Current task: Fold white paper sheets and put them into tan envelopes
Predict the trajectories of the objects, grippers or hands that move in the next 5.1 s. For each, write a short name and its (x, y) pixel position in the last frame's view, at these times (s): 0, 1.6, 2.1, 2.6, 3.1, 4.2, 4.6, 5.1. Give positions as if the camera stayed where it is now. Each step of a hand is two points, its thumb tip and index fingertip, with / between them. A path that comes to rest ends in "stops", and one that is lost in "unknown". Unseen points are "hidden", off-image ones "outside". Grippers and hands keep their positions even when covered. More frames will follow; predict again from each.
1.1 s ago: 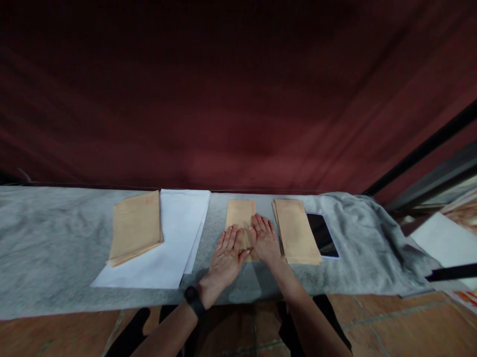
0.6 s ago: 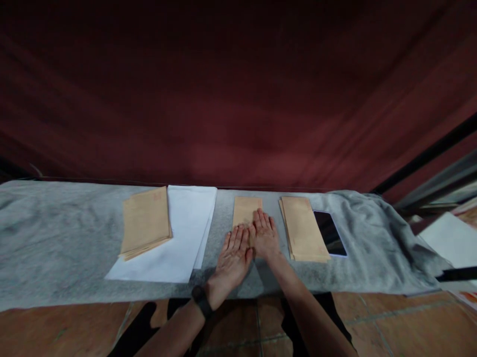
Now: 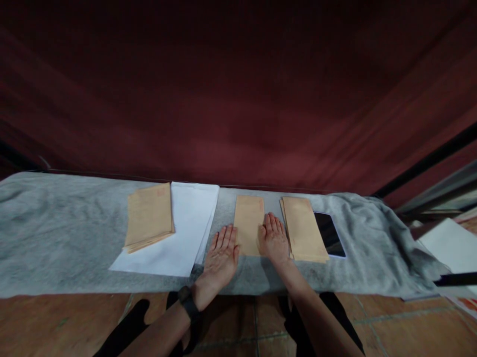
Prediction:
left hand: (235, 247)/(235, 229) (258, 273)/(263, 252) (258, 272)/(263, 251) (256, 270)/(262, 251) (256, 270)/(264, 251) (251, 274)/(259, 253) (252, 281)/(250, 255) (255, 274)/(252, 252)

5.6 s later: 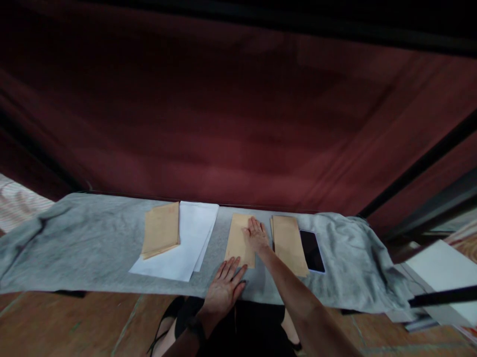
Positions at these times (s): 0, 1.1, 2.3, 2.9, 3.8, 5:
tan envelope: (241, 240) (241, 240) (241, 240) (241, 240) hidden (239, 252)
left hand: (243, 286)/(248, 268) (248, 262)/(251, 249) (246, 266)/(250, 252) (238, 287)/(236, 267) unknown
right hand: (247, 231)/(250, 221) (246, 283)/(246, 267) (245, 283)/(245, 266) (251, 286)/(251, 269) (262, 284)/(259, 265) (247, 298)/(243, 279)

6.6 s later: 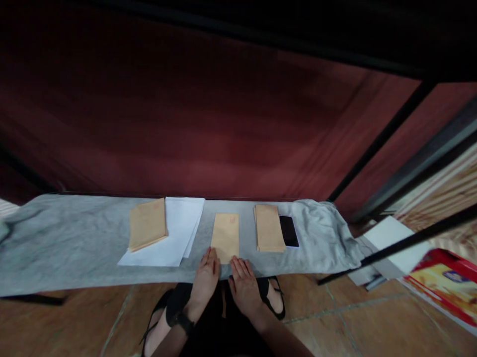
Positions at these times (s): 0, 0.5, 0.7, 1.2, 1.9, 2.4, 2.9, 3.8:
tan envelope: (225, 237) (228, 233) (241, 227) (270, 229) stops
white paper sheet: (174, 231) (174, 231) (174, 231) (174, 231) (174, 231) (173, 230) (203, 243) (228, 244)
left hand: (217, 261)/(218, 253) (228, 250)/(224, 242) (235, 250)/(234, 244) (225, 268)/(228, 265) (184, 261)/(180, 251) (161, 255)/(166, 260) (223, 267)/(227, 263) (220, 272)/(217, 258)
right hand: (230, 279)/(230, 262) (232, 269)/(231, 255) (247, 252)/(245, 255) (268, 245)/(269, 250) (267, 249)/(264, 254) (267, 251)/(263, 255) (249, 253)/(247, 256) (248, 248)/(248, 238)

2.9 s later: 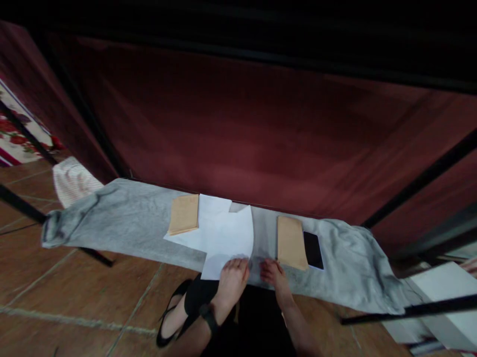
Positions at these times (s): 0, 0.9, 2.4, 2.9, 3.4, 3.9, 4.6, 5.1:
white paper sheet: (228, 240) (250, 247) (250, 239) stops
left hand: (244, 267)/(248, 265) (240, 272)/(238, 258) (242, 270)/(245, 255) (240, 261)/(238, 246) (236, 259)/(233, 244) (234, 260)/(233, 245) (247, 223)/(246, 215) (245, 223)/(244, 214)
right hand: (270, 260)/(266, 263) (268, 256)/(269, 246) (256, 253)/(257, 243) (251, 253)/(252, 242) (249, 242)/(250, 232) (255, 224)/(257, 217) (256, 225)/(258, 217) (255, 220)/(257, 214)

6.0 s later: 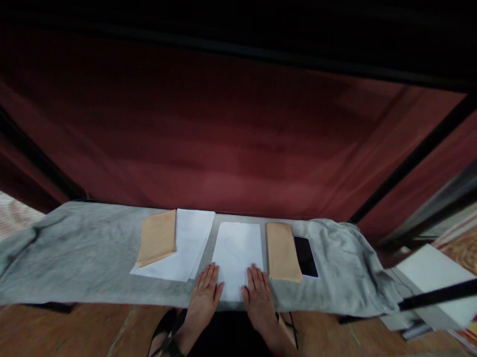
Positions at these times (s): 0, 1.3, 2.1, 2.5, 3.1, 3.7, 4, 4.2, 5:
left hand: (221, 286)/(219, 268) (208, 270)/(207, 257) (208, 273)/(211, 257) (216, 271)/(220, 257) (230, 273)/(223, 256) (229, 273)/(224, 257) (234, 267)/(231, 253) (241, 260)/(239, 247) (224, 269)/(220, 254)
right hand: (244, 288)/(248, 270) (258, 259)/(255, 255) (254, 271)/(251, 257) (235, 272)/(235, 258) (247, 263)/(251, 249) (241, 256)/(243, 244) stops

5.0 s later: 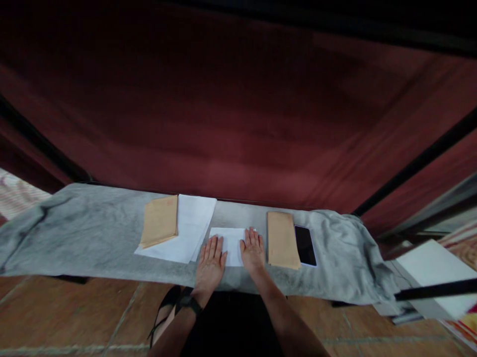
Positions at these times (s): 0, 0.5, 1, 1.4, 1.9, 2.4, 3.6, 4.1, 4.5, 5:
left hand: (224, 254)/(220, 239) (221, 257)/(220, 243) (214, 263)/(210, 248) (238, 270)/(236, 254) (220, 268)/(216, 253) (231, 246)/(228, 235) (218, 251)/(213, 241) (219, 257)/(213, 245) (208, 259)/(210, 240) (226, 260)/(228, 245)
right hand: (244, 242)/(247, 230) (228, 253)/(229, 241) (245, 260)/(250, 246) (245, 261)/(251, 247) (239, 257)/(242, 244) (237, 242)/(237, 232) (227, 275)/(230, 255) (251, 251)/(242, 245) (245, 269)/(235, 273) (231, 255)/(232, 243)

